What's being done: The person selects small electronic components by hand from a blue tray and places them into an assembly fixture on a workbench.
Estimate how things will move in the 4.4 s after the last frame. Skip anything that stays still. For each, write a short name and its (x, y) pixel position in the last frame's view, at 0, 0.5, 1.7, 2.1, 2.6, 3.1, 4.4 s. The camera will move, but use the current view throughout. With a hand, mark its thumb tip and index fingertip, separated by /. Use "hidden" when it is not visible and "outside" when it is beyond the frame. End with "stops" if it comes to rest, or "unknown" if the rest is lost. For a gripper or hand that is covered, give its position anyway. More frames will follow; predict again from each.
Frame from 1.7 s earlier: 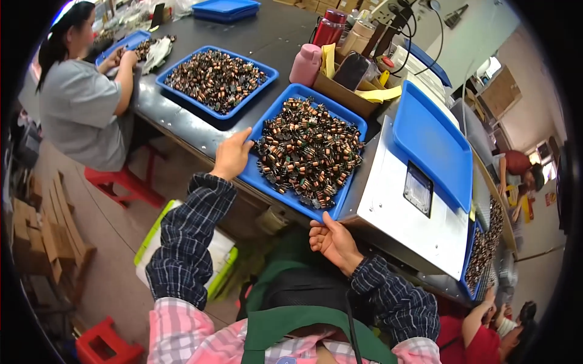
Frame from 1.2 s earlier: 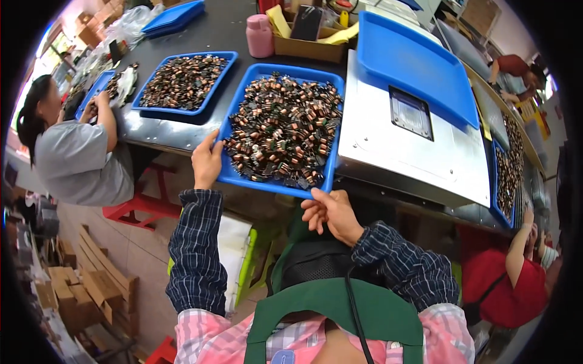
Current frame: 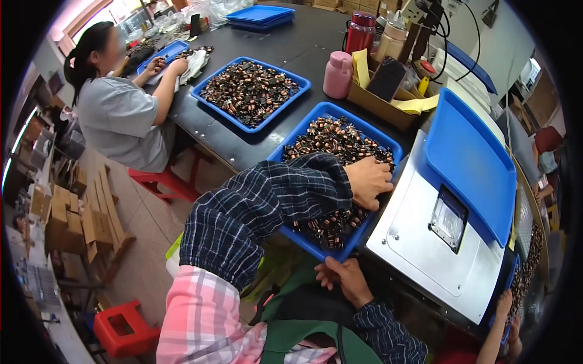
blue plastic tray (initially full of copper coils): (332, 177) (330, 181) (293, 225) (341, 224) (350, 220) (362, 257) (399, 272)
blue plastic tray: (513, 284) (513, 284) (513, 284) (513, 284) (513, 284) (513, 284) (424, 234)
left hand: (376, 204)/(382, 189) (358, 176)/(367, 155) (214, 225)/(215, 218) (223, 210)/(224, 194) (319, 173)/(332, 165) (350, 228)/(361, 222) (269, 253)/(284, 254)
right hand: (328, 258)/(318, 270) (329, 248)/(322, 264) (334, 282)/(336, 232) (369, 293)/(380, 234) (329, 299)/(370, 280) (321, 320)/(353, 317) (355, 252)/(368, 258)

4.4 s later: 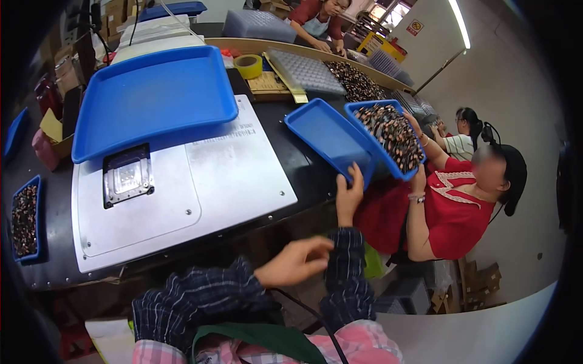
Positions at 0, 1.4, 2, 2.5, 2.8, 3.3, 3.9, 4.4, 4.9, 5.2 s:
blue plastic tray (initially full of copper coils): (387, 136) (387, 136) (387, 136) (391, 119) (382, 122) (382, 126) (376, 130) (373, 123) (370, 126) (369, 128)
blue plastic tray: (332, 141) (291, 96) (261, 114) (263, 108) (268, 104) (288, 97) (317, 81) (321, 76) (302, 75) (282, 77)
left hand: (325, 264)/(330, 244) (370, 146)/(365, 137) (321, 167)/(318, 166) (311, 166)/(304, 164) (314, 165)/(306, 163) (311, 166)/(297, 162) (307, 175)/(286, 171) (287, 180)/(267, 172) (285, 183)/(272, 178) (290, 178)/(279, 174)
right hand: (343, 178)/(355, 167) (342, 78)/(343, 75) (390, 67)/(402, 48) (376, 125)/(376, 116) (384, 137)/(384, 131) (374, 128)/(373, 126) (397, 146)/(396, 150) (386, 123)/(378, 122) (388, 131)/(381, 132) (393, 138)/(386, 138)

